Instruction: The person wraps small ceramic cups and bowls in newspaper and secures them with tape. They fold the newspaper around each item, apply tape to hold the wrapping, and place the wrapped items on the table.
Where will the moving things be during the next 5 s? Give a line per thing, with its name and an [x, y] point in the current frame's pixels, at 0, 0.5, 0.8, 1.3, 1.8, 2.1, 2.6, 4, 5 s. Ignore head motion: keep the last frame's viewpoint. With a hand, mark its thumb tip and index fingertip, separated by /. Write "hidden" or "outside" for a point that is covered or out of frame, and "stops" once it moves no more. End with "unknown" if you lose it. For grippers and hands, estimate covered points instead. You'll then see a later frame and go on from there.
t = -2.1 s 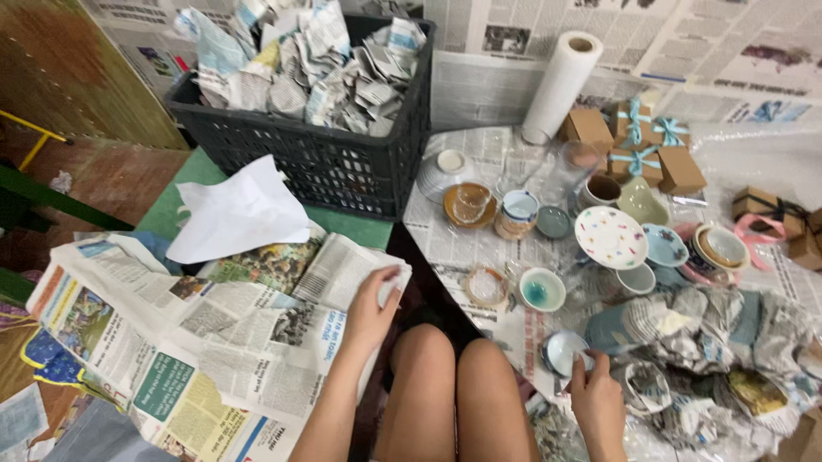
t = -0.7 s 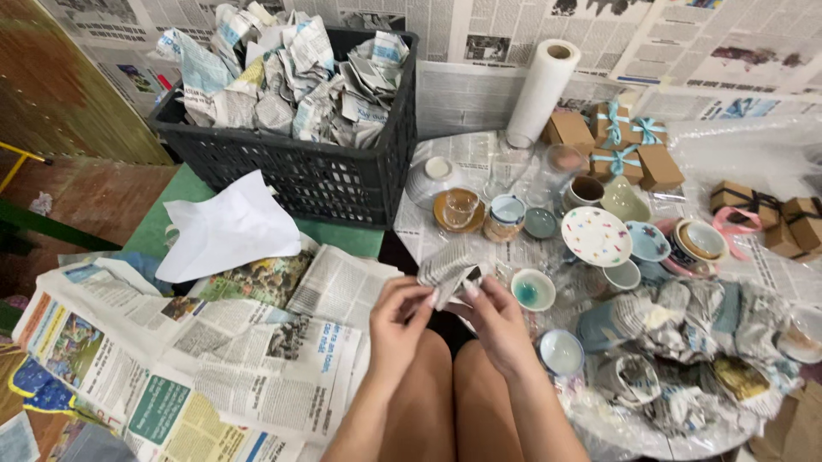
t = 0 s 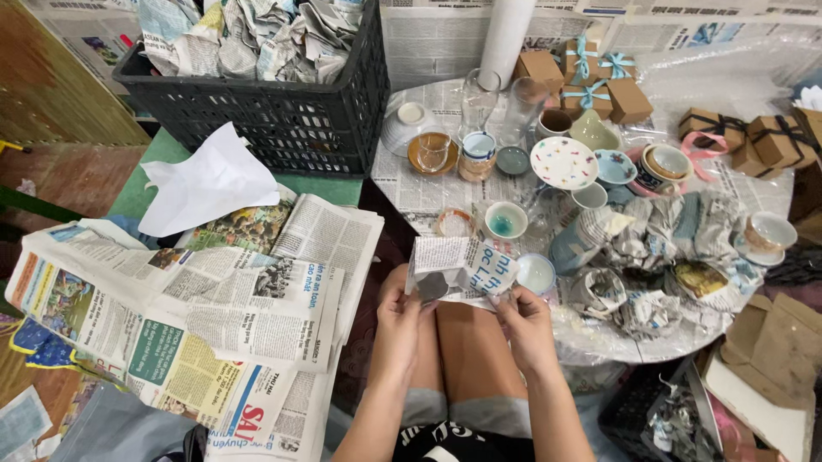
small newspaper sheet: [462, 272] [472, 308] [459, 301] [458, 308] [463, 287] [448, 291] [441, 305] [441, 302] [448, 302]
left hand: [416, 287]/[422, 284] [442, 304]/[443, 294] [396, 284]/[406, 281] [469, 308]/[460, 309] [374, 292]/[381, 291] [367, 307]/[363, 307] [473, 302]/[462, 265] [471, 301]/[461, 268] [490, 328]/[485, 286]
right hand: [496, 297]/[503, 308] [509, 308]/[516, 301] [536, 304]/[528, 301] [498, 332]/[500, 329] [556, 312]/[556, 311] [537, 323]/[551, 309] [525, 333]/[519, 312] [522, 293]/[528, 281] [531, 287]/[535, 273]

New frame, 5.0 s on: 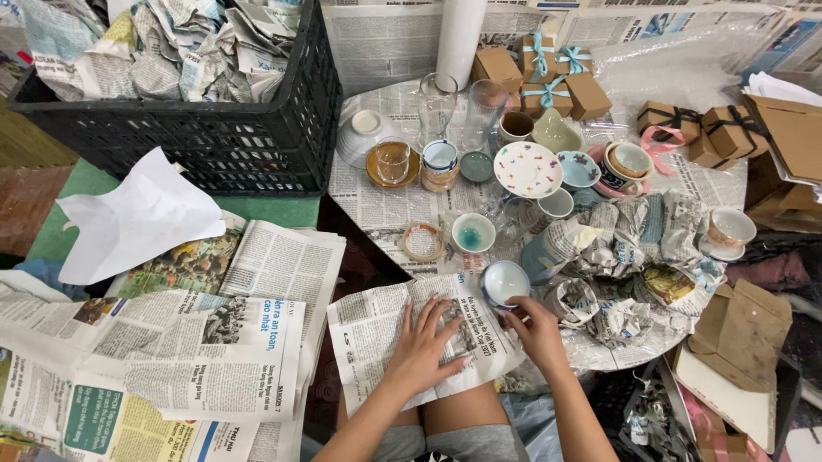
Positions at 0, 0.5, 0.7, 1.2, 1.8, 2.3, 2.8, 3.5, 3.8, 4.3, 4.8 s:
small newspaper sheet: [421, 339] [409, 339] [410, 340] [413, 340] [444, 339] [449, 331] [452, 315] [438, 308] stops
small blue and white ceramic cup: [506, 284] [457, 315] [456, 318] [427, 332] [435, 323] [440, 317] [439, 318] hidden hidden hidden hidden
left hand: [466, 364]/[459, 318] [469, 364]/[434, 299] [447, 360]/[390, 298] [344, 343]/[338, 331] [425, 363]/[423, 344] [413, 377]/[433, 351] [434, 359]/[430, 343] [442, 358]/[439, 335] [444, 354]/[438, 332] [436, 352]/[433, 336] [449, 362]/[428, 324]
right hand: [507, 315]/[510, 300] [468, 352]/[467, 338] [467, 352]/[466, 338] [438, 370]/[439, 354] [444, 370]/[443, 354] [451, 369]/[450, 341] [494, 349]/[495, 325] [483, 358]/[484, 321] [486, 355]/[479, 321] [453, 348]/[449, 335] [439, 330]/[440, 326]

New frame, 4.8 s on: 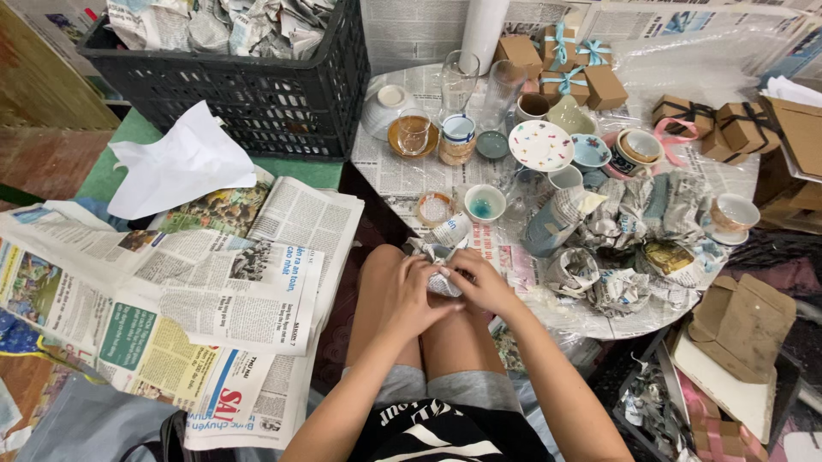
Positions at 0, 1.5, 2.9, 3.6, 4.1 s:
small newspaper sheet: [443, 259] [441, 261] [435, 274] [443, 277] [448, 279]
left hand: [454, 305]/[436, 268] [445, 301]/[440, 280] [428, 256]/[420, 253] [436, 273]/[439, 261] [431, 270]/[438, 258]
right hand: [446, 274]/[447, 272] [455, 284]/[451, 276] [445, 298]/[451, 292] [457, 290]/[452, 278] [492, 263]/[458, 257]

